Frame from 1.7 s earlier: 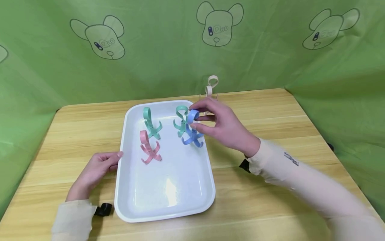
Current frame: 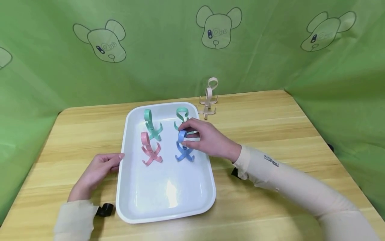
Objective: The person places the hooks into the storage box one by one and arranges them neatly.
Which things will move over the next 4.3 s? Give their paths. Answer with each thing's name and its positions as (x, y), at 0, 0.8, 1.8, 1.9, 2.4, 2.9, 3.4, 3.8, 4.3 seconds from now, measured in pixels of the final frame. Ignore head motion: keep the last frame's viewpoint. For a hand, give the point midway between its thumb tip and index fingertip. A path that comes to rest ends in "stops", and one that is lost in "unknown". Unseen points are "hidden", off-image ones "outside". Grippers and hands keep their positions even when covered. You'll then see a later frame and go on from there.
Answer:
right hand: (190, 138) (193, 134) (219, 103) (221, 100) (220, 95) (218, 95) (219, 95) (222, 95) (229, 95)

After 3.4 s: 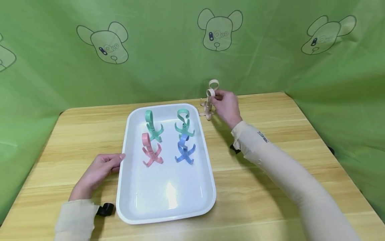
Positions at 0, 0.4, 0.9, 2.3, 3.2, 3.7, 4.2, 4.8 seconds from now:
beige plastic hook: (209, 106) (209, 106) (214, 107) (228, 120) (219, 139) (213, 148) (190, 162) (167, 173)
right hand: (220, 97) (223, 97) (229, 96) (240, 105) (230, 124) (224, 134) (198, 149) (176, 162)

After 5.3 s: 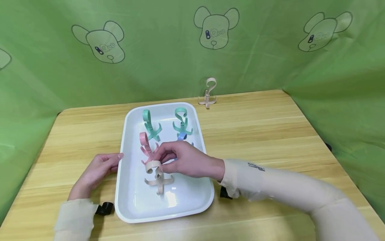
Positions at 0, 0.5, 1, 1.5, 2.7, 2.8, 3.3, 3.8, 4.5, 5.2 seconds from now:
right hand: (166, 165) (165, 172) (166, 175) (174, 167) (207, 148) (210, 145) (221, 136) (231, 124) (233, 112) (229, 96)

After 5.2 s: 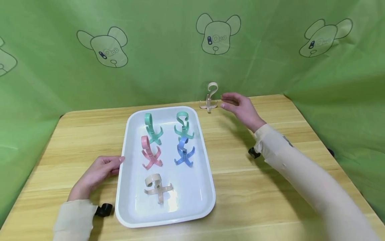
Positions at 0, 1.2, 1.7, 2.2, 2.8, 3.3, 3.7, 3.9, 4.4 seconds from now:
beige plastic hook: (209, 98) (210, 98) (211, 100) (213, 100) (213, 105) (215, 110) (215, 114) (217, 115) (220, 122)
right hand: (230, 100) (225, 89) (225, 91) (227, 90) (227, 94) (228, 99) (229, 102) (230, 103) (234, 109)

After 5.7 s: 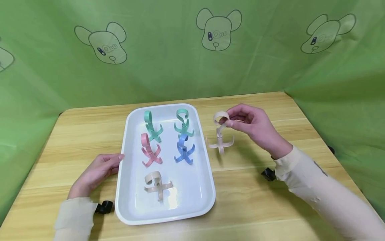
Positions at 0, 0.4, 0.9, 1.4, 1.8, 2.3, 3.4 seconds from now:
beige plastic hook: (220, 134) (216, 142) (207, 154) (196, 163) (191, 170) (191, 176) (192, 179)
right hand: (235, 120) (232, 127) (223, 137) (212, 146) (206, 156) (203, 165) (204, 172)

